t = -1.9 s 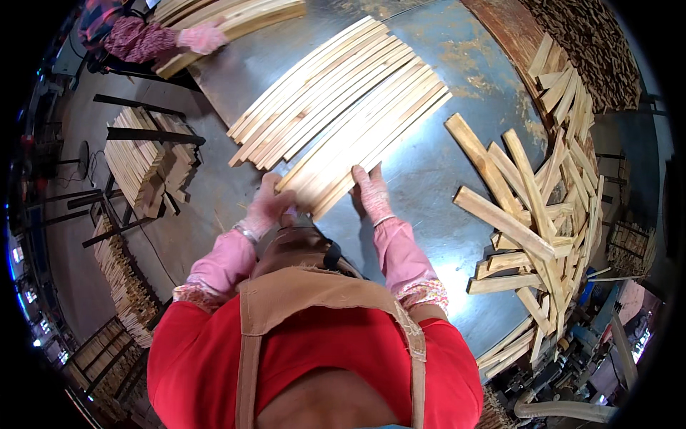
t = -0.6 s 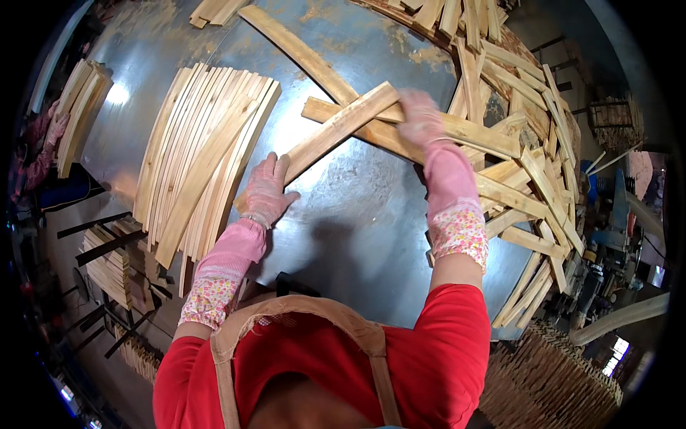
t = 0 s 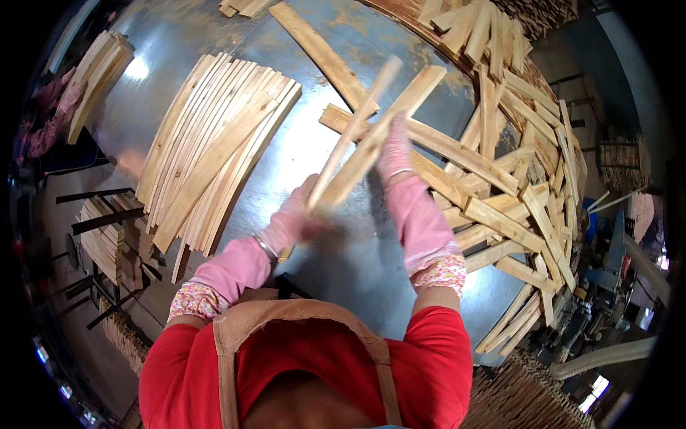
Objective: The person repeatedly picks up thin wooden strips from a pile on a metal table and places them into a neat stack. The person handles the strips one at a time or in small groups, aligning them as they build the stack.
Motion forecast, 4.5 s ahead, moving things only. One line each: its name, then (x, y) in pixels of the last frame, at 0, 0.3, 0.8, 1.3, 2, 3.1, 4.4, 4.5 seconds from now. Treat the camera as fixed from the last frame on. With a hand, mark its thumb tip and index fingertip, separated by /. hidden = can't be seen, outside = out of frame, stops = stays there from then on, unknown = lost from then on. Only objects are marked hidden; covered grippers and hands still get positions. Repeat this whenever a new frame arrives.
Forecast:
wooden strip: (352, 134) (310, 126) (262, 162) (254, 174) (254, 174) hidden hidden hidden
wooden strip: (381, 136) (318, 127) (268, 166) (260, 177) (260, 177) hidden hidden hidden
wooden strip: (323, 59) (323, 59) (401, 155) (269, 171) (263, 180) hidden hidden hidden
wooden strip: (407, 159) (407, 159) (407, 159) (407, 159) (328, 196) (259, 187) hidden hidden
wooden strip: (459, 153) (459, 153) (459, 153) (459, 153) (459, 153) (289, 176) (273, 206) (273, 206)
wooden strip: hidden hidden hidden hidden (505, 186) (371, 168) (279, 211) (279, 211)
left hand: (320, 216)/(315, 184) (287, 221)/(281, 193) (237, 242)/(228, 219) (240, 234)/(233, 203) (272, 247)/(262, 231) (265, 245)/(253, 230) (392, 287)/(380, 271) (385, 281)/(371, 266)
right hand: (400, 112)/(377, 120) (344, 93)/(362, 79) (379, 197)/(378, 190) (277, 255)/(285, 239) (452, 201)/(465, 185) (389, 179)/(395, 181) (443, 281)/(442, 277) (457, 277)/(457, 273)

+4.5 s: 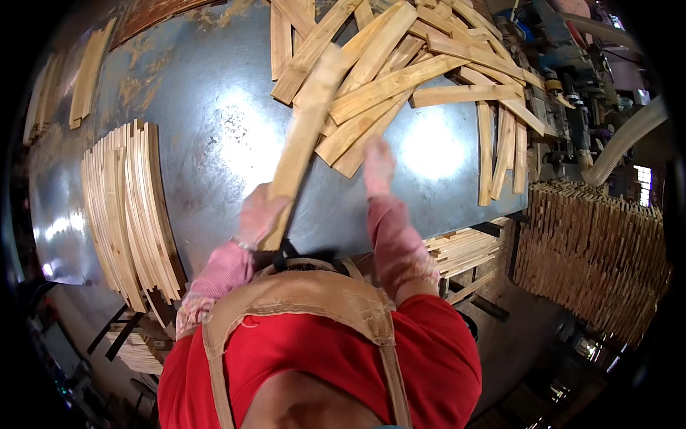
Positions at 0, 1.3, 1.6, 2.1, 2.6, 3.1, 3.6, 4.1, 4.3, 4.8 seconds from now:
wooden strip: (302, 145) (201, 161) (159, 177) (124, 200) (116, 218) stops
wooden strip: hidden (290, 97) (199, 181) (166, 193) stops
wooden strip: hidden hidden hidden hidden (414, 103) (336, 137) outside outside outside hidden
knotted wooden strip: (313, 48) (313, 48) (313, 48) (313, 48) (313, 48) (313, 48) (313, 48) (326, 31) (323, 36) (244, 135)
orange-tinted wooden strip: hidden hidden hidden hidden hidden hidden (382, 66) (375, 74) (366, 55) (324, 122)
left hand: (289, 196)/(277, 194) (211, 224)/(209, 207) (174, 230)/(172, 213) (120, 278)/(116, 274) (263, 145)/(256, 131) (353, 126)/(346, 94) (288, 129)/(261, 98) (314, 83)/(304, 59) (308, 84)/(293, 65) (230, 176)/(270, 165)
right hand: (371, 142)/(376, 140) (284, 100)/(301, 80) (198, 194)/(207, 164) (214, 188)/(214, 159) (374, 173)/(400, 159) (350, 216)/(367, 185) (306, 3)/outside (382, 91)/(366, 70) (374, 87)/(360, 55) (337, 52)/(316, 66)

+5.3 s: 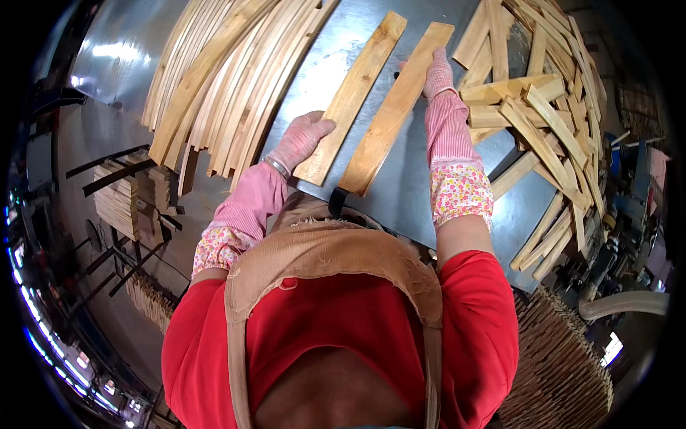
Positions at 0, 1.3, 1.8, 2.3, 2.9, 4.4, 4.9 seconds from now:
knotted wooden strip: (350, 97) (314, 72) (306, 69) (324, 73) (326, 97) (542, 279) (459, 317)
orange-tinted wooden strip: (396, 107) (443, 215) (464, 192) (420, 169) (410, 159) (526, 288) (462, 323)
left hand: (331, 125)/(330, 123) (392, 103)/(382, 75) (305, 126)/(294, 101) (309, 135)/(289, 109) (288, 134)/(318, 118) (505, 271)/(508, 261) (455, 265)/(456, 253)
right hand: (440, 46)/(419, 52) (443, 258)/(442, 256) (466, 225)/(462, 224) (428, 209)/(424, 210) (420, 198)/(416, 200) (490, 270)/(497, 266) (444, 309)/(438, 311)

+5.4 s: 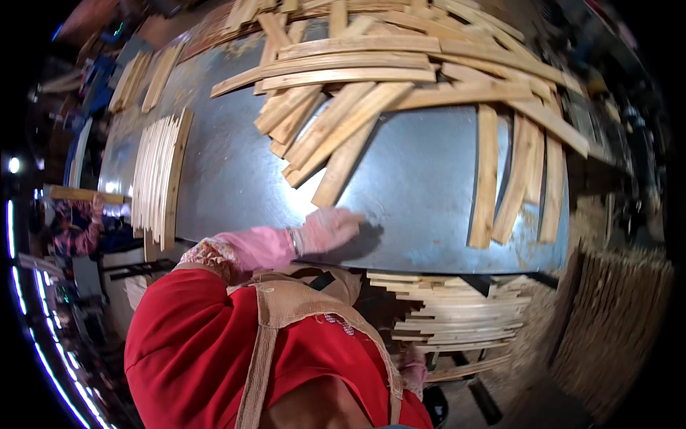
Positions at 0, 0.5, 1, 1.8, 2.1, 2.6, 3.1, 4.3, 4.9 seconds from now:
wooden strip: (359, 45) (290, 53) (278, 108) (220, 162) (184, 172) (175, 188) hidden hidden hidden
small bunch of wooden strips: (348, 73) (348, 73) (348, 73) (342, 118) (264, 112) (207, 144) (216, 138) (204, 165) (199, 160)
wooden strip: hidden hidden hidden hidden hidden (221, 166) (189, 177) (186, 190) (186, 190)
wooden strip: hidden hidden (242, 75) (242, 75) (242, 75) (242, 75) (242, 75) (240, 101) (198, 163)
left hand: (355, 229)/(360, 221) (302, 56)/(287, 35) (277, 137)/(273, 129) (212, 192)/(220, 180) (181, 224)/(172, 210) (216, 192)/(219, 193) (189, 219)/(173, 207) (199, 191)/(215, 190) (194, 186)/(205, 187)
right hand: (414, 334)/(411, 334) (346, 288)/(349, 287) (299, 176)/(316, 173) (326, 157)/(351, 144) (269, 172)/(284, 151) (218, 175)/(229, 167) (230, 169)/(234, 163) (253, 92)/(255, 103) (212, 158)/(218, 170)

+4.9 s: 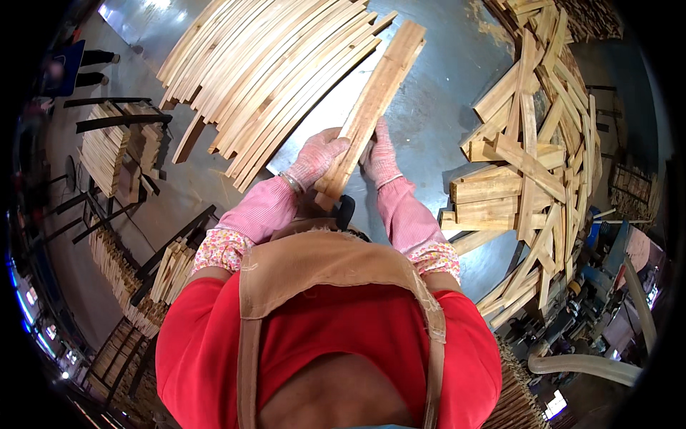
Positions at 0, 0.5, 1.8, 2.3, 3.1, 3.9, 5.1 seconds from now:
small bunch of wooden strips: (371, 107) (335, 86) (347, 81) hidden hidden hidden hidden
wooden strip: (375, 118) (347, 87) (356, 87) hidden hidden hidden hidden
wooden strip: hidden hidden (454, 105) (411, 72) (414, 115) (408, 101) (497, 240)
wooden strip: hidden hidden (493, 151) (335, 102) (346, 107) (346, 107) hidden
wooden strip: hidden hidden hidden (525, 90) (525, 90) (522, 80) (505, 255)
left hand: (346, 138)/(345, 137) (290, 159)/(279, 125) (401, 142)/(401, 139) (352, 88)/(372, 115) (333, 152)/(345, 147) (363, 173)/(355, 141) (411, 236)/(439, 219)
right hand: (383, 116)/(361, 116) (308, 125)/(321, 110) (478, 151)/(491, 149) (317, 145)/(320, 134) (415, 160)/(416, 150) (500, 118)/(521, 113) (459, 234)/(464, 228)

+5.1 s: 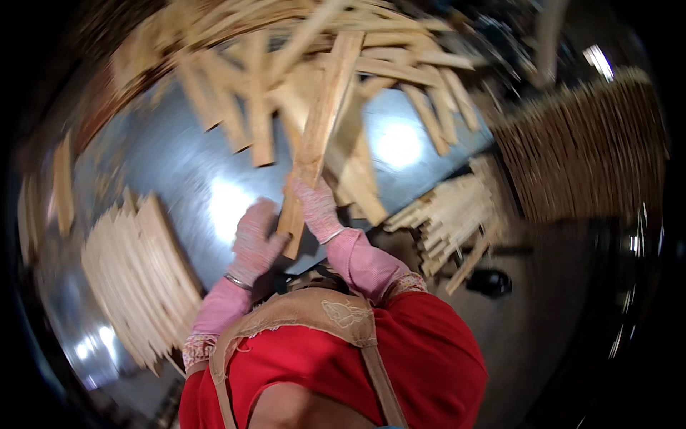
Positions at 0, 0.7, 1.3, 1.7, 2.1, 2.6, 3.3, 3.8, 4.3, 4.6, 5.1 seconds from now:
wooden strip: (317, 134) (422, 200) hidden hidden hidden hidden hidden hidden hidden hidden hidden
wooden strip: (333, 127) (432, 199) hidden hidden hidden hidden hidden hidden hidden hidden hidden
wooden strip: (196, 91) (213, 107) (180, 218) (180, 248) (180, 248) hidden hidden hidden hidden hidden hidden
wooden strip: hidden (267, 180) (319, 159) (307, 149) (185, 229) (171, 233) hidden hidden hidden hidden hidden
wooden strip: hidden hidden (236, 89) (236, 89) (219, 93) (226, 91) (210, 98) (195, 94) (195, 94) (195, 94) (204, 162)
wooden strip: hidden hidden (195, 99) (195, 99) (195, 99) (195, 99) (180, 113) (205, 181) (196, 237) (189, 228) (189, 228)
wooden strip: hidden hidden (222, 112) (222, 112) (222, 112) (222, 112) (222, 112) (197, 116) (198, 200) (186, 221) (180, 207)
wooden strip: hidden hidden hidden hidden hidden (257, 89) (239, 103) stops
left hand: (284, 235)/(271, 204) (238, 137)/(229, 142) (222, 263)/(203, 270) (248, 241)/(231, 236) (218, 286)/(196, 281) (203, 172)/(198, 167) (189, 152)/(188, 153) (215, 218)/(219, 216) (228, 287)/(207, 287) (223, 277)/(201, 273) (198, 176)/(213, 175)
right hand: (295, 182)/(294, 174) (437, 192)/(434, 202) (362, 206)/(362, 187) (309, 172)/(305, 166) (241, 151)/(251, 130) (247, 134)/(244, 135) (253, 143)/(249, 143) (203, 164)/(218, 141) (230, 263)/(223, 236) (211, 179)/(211, 156) (232, 166)/(233, 145)

